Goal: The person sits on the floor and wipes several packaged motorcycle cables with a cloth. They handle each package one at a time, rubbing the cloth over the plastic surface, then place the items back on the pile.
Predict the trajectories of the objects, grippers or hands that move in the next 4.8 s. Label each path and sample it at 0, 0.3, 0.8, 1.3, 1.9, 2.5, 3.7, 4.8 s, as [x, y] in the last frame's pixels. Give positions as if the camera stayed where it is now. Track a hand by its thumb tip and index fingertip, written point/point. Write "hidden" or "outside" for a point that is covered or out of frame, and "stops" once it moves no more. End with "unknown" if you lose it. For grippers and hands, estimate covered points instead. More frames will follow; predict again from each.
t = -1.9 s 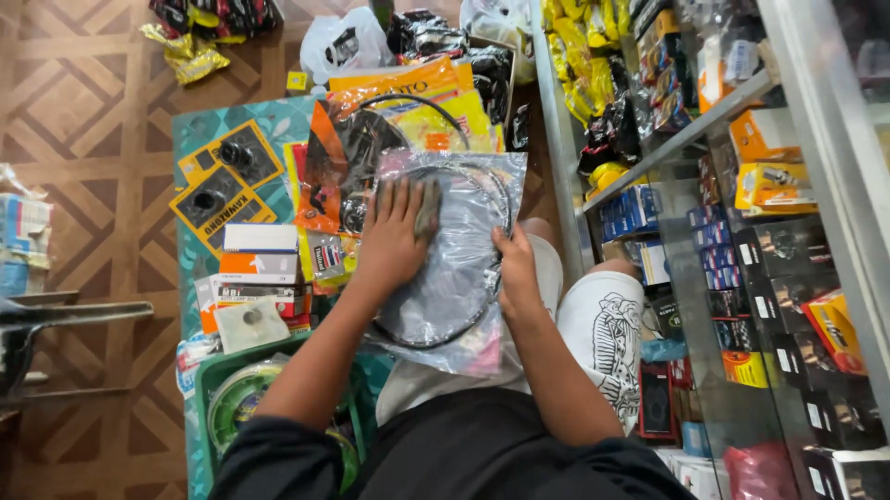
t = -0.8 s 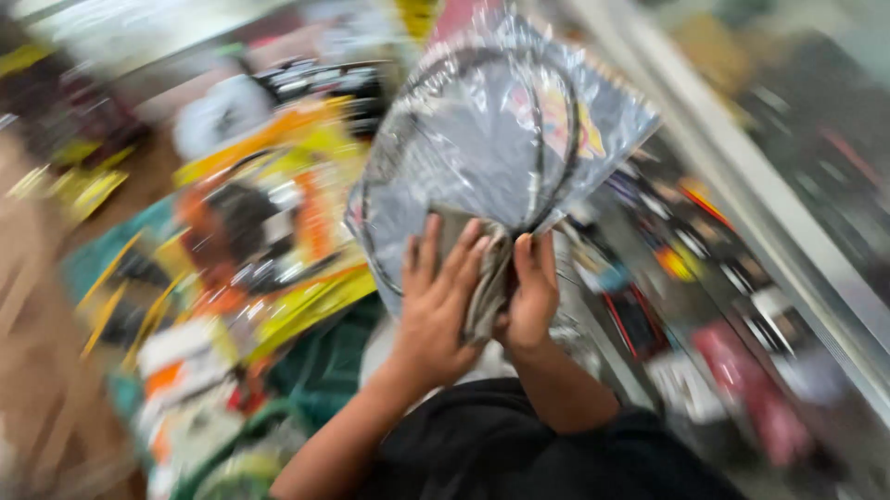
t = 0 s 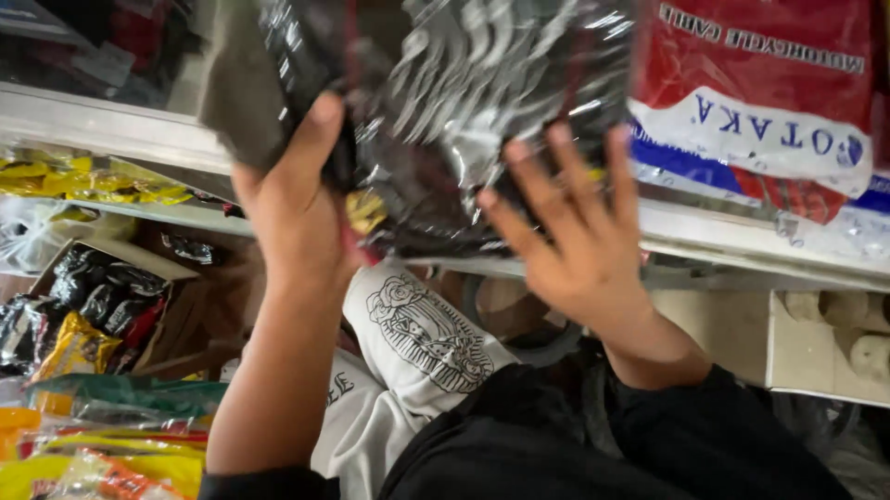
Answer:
gray wiping cloth: [248, 90] [396, 84] [599, 76] [763, 69] [72, 397] [128, 456] [128, 444] [201, 426]
black and clear cable package: [452, 97] [656, 116] [786, 129] outside hidden hidden hidden hidden
orange and black cable package: outside outside outside outside outside outside outside [161, 416]
left hand: [328, 114]/[294, 79] [595, 93]/[596, 69] unknown
right hand: [514, 196]/[484, 184] [765, 208]/[753, 147] unknown

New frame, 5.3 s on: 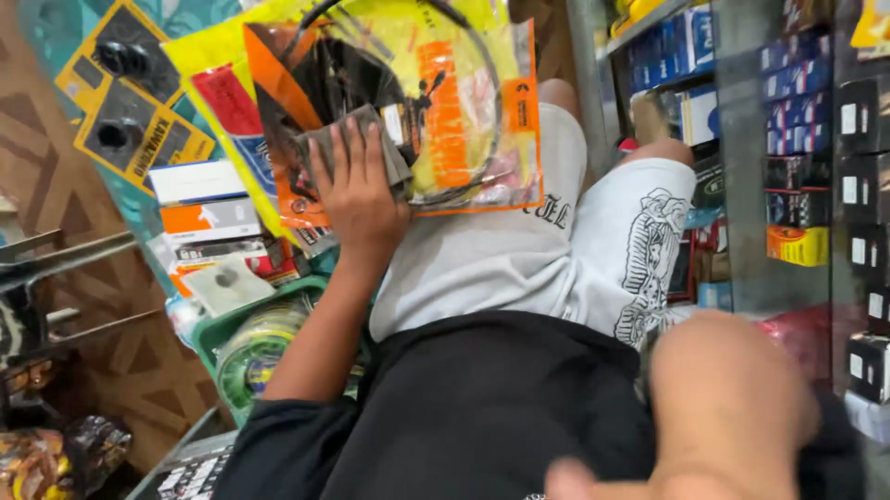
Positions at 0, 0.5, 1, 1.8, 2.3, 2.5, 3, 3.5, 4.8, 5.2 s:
gray wiping cloth: [356, 153] [364, 152] [356, 159] [348, 163] [451, 97] [350, 63] [312, 109] [497, 219] [304, 174] [250, 145]
orange and black cable package: [392, 114] [408, 114] [395, 126] [425, 168] [405, 142] [385, 142] [410, 153] [386, 144] [463, 184] [401, 175]
left hand: [388, 190]/[374, 122] [401, 180]/[383, 124] [387, 193]/[378, 129] [347, 192]/[358, 131] [476, 149]/[485, 76] [369, 107]/[354, 21] [330, 137]/[304, 80] [499, 261]/[525, 202] [315, 190]/[313, 155] [222, 141]/[252, 114]

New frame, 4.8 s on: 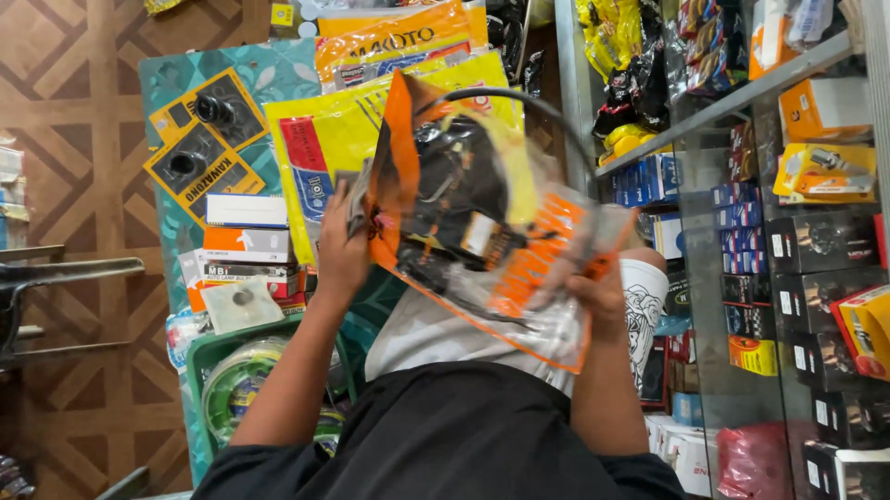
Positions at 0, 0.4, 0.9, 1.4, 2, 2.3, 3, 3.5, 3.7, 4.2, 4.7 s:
gray wiping cloth: [357, 201] [324, 173] [316, 151] [396, 161] [460, 166] [380, 134] [425, 131] [403, 137] [528, 199] [354, 126] [495, 239]
orange and black cable package: [480, 225] [436, 204] [452, 187] [455, 207] [464, 198] [454, 196] [442, 195] [447, 198] [431, 192] [450, 193] [447, 183]
left hand: [363, 214]/[367, 190] [307, 164]/[331, 153] [330, 166]/[317, 119] [396, 181]/[396, 142] [467, 192]/[487, 146] [395, 152]/[382, 112] [436, 162]/[433, 117] [433, 152]/[403, 101] [520, 223]/[554, 172] [387, 143]/[354, 94] [491, 275]/[525, 207]
right hand: [556, 290]/[562, 255] [510, 298]/[496, 279] [574, 216]/[559, 184] [518, 237]/[521, 216] [503, 246]/[523, 229] [515, 245]/[527, 216] [517, 223]/[522, 205] [518, 225]/[522, 216] [526, 231]/[528, 216] [516, 229]/[523, 209] [526, 224]/[534, 216]

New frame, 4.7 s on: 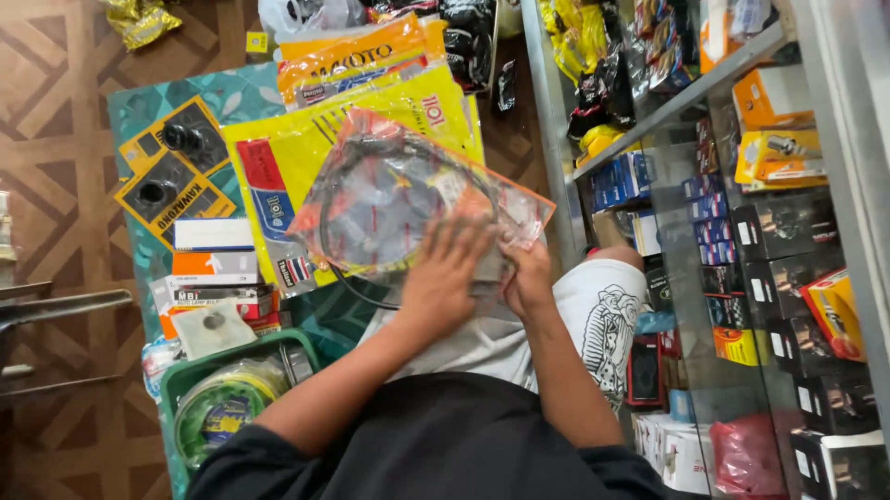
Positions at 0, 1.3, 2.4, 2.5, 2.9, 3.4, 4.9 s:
gray wiping cloth: [470, 258] [716, 191] outside outside [660, 76] [253, 127] [367, 195]
orange and black cable package: [417, 208] outside outside outside outside outside outside
yellow cable package: [348, 160] [348, 160] [348, 160] [348, 160] [348, 160] [348, 160] [222, 163]
left hand: [469, 294]/[496, 227] [722, 251]/[755, 205] outside outside [659, 48]/[654, 49] [263, 142]/[249, 115] [372, 223]/[389, 170]
right hand: [501, 242]/[508, 233] [736, 347]/[757, 320] [859, 307]/outside [870, 311]/outside [860, 314]/[882, 311] [615, 279]/[631, 255] [413, 240]/[418, 209]

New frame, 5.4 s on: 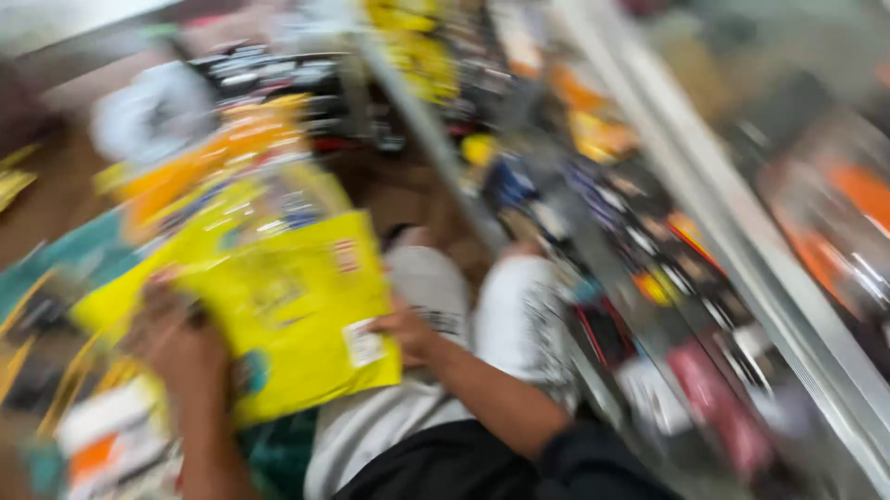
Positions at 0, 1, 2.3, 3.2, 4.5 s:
gray wiping cloth: [174, 317] [347, 272] [317, 260] [345, 259] [318, 251]
yellow cable package: [271, 317] [311, 299] [307, 311] [307, 305] [320, 302]
left hand: [209, 308]/[175, 279] [356, 288]/[353, 254] [334, 268]/[323, 232] [374, 274]/[359, 229] [355, 258]/[334, 222]
right hand: [369, 334]/[360, 300] [402, 311]/[398, 274] [402, 309]/[394, 274] [397, 310]/[388, 269] [417, 303]/[409, 267]

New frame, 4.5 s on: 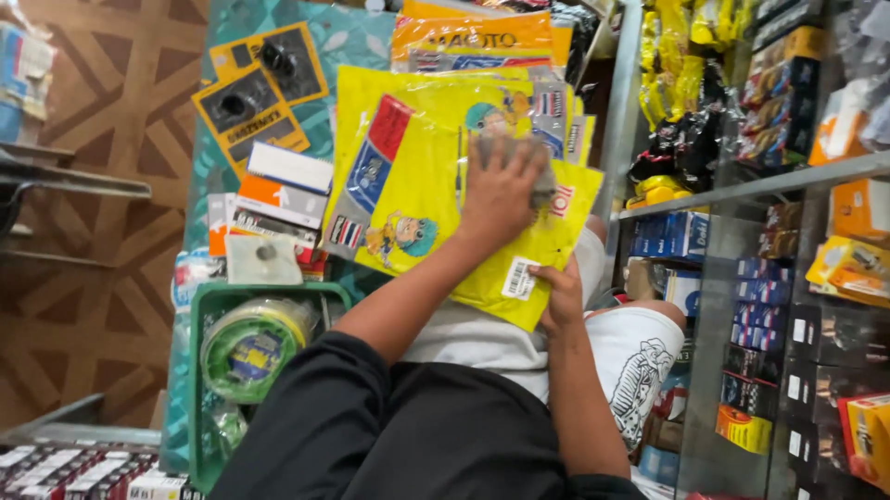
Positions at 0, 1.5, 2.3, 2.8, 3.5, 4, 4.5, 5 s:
gray wiping cloth: [512, 167] [529, 268] [458, 228] [400, 195] [438, 189] [378, 123] [497, 158] [587, 211]
yellow cable package: [459, 206] [458, 205] [469, 217] [690, 427] [597, 364] [487, 219] [482, 220] [477, 224]
left hand: [534, 198]/[550, 155] [537, 299]/[556, 248] [470, 239]/[484, 205] [420, 186]/[424, 172] [471, 202]/[463, 203] [398, 127]/[383, 95] [506, 188]/[519, 149] [579, 229]/[611, 193]
right hand: [534, 273]/[549, 240] [565, 250]/[551, 233] [547, 264]/[548, 246] [672, 313]/[670, 291] [644, 281]/[625, 245] [573, 267]/[586, 242] [562, 269]/[578, 243] [556, 268]/[577, 239]

